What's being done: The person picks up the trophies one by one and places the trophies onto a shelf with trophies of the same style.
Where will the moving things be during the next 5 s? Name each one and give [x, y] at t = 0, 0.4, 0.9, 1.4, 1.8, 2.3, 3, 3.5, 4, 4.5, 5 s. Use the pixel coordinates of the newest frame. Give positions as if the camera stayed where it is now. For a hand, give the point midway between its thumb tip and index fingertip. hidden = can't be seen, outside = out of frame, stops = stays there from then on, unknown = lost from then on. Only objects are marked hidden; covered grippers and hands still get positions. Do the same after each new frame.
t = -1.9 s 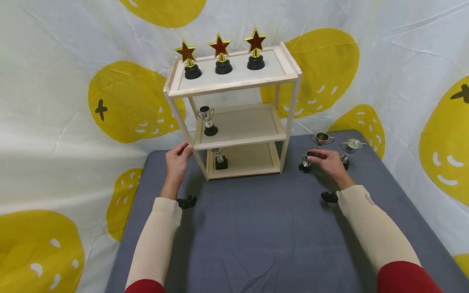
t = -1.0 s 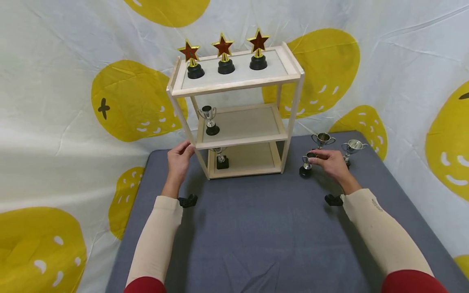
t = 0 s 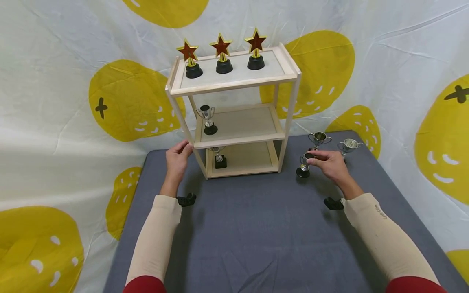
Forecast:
small silver cup trophy with round black base: [304, 166] [301, 167] [297, 167] [295, 168] [291, 168] [287, 167] [283, 165] [277, 163] [271, 161] [269, 161] [264, 160]
right hand: [313, 157] [309, 158] [305, 159] [302, 159] [298, 160] [295, 159] [291, 156] [284, 155] [279, 152] [275, 152] [271, 150]

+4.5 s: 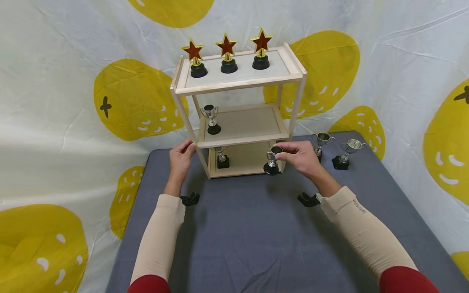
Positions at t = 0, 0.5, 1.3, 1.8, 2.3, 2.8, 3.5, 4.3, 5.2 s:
small silver cup trophy with round black base: [273, 161] [268, 160] [261, 156] [257, 153] [253, 150] [250, 145] [247, 139] [245, 132] [243, 127]
right hand: [279, 152] [275, 150] [267, 147] [262, 143] [258, 139] [255, 134] [252, 127] [249, 120] [246, 114]

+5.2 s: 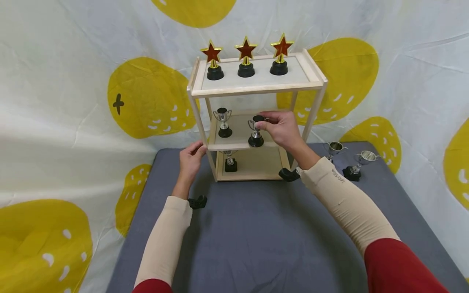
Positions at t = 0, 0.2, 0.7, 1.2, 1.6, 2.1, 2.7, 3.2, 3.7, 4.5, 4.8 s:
small silver cup trophy with round black base: [256, 132] [256, 131] [255, 129] [254, 127] [253, 125] stops
right hand: [260, 119] [259, 119] [259, 116] [257, 114] [255, 112] [254, 112] [256, 108] [257, 108] [257, 108] [258, 110] [262, 114]

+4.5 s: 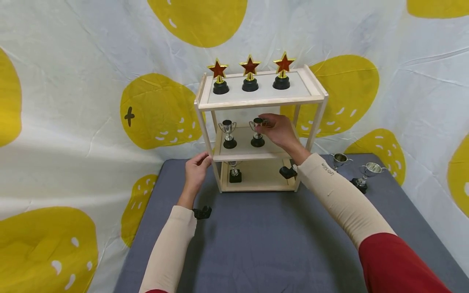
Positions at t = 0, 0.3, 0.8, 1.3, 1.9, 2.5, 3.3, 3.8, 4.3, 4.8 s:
right hand: [261, 121] [266, 125] [280, 135] [290, 150] [306, 158] [325, 164] [350, 166] [368, 165] [378, 163] [380, 165]

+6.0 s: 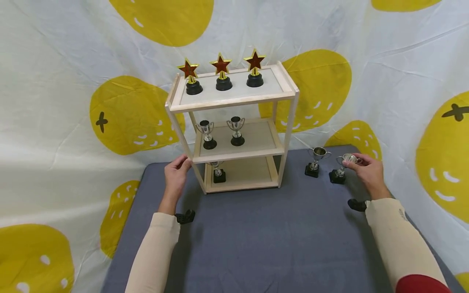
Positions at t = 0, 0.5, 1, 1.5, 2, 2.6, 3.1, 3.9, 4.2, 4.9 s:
wide silver cup trophy with square black base: [342, 168] [343, 169] [343, 172] [339, 175] [334, 176] [327, 179] [322, 180] [310, 182] [308, 182] [302, 183]
right hand: [355, 159] [355, 160] [355, 161] [351, 164] [346, 165] [339, 168] [333, 169] [323, 171] [321, 171] [315, 172]

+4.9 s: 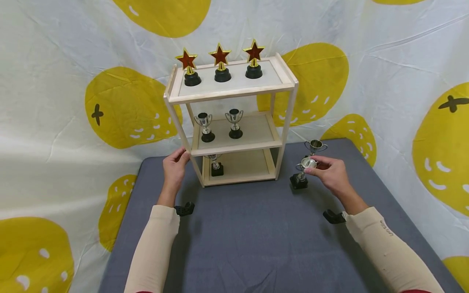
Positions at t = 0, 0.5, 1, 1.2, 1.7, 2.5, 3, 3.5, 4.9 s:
wide silver cup trophy with square black base: [303, 173] [298, 174] [293, 175] [291, 175] [287, 176] [279, 176] [274, 176] [270, 176] [256, 173]
right hand: [312, 164] [307, 166] [302, 167] [300, 168] [295, 168] [287, 168] [282, 168] [276, 169] [262, 165]

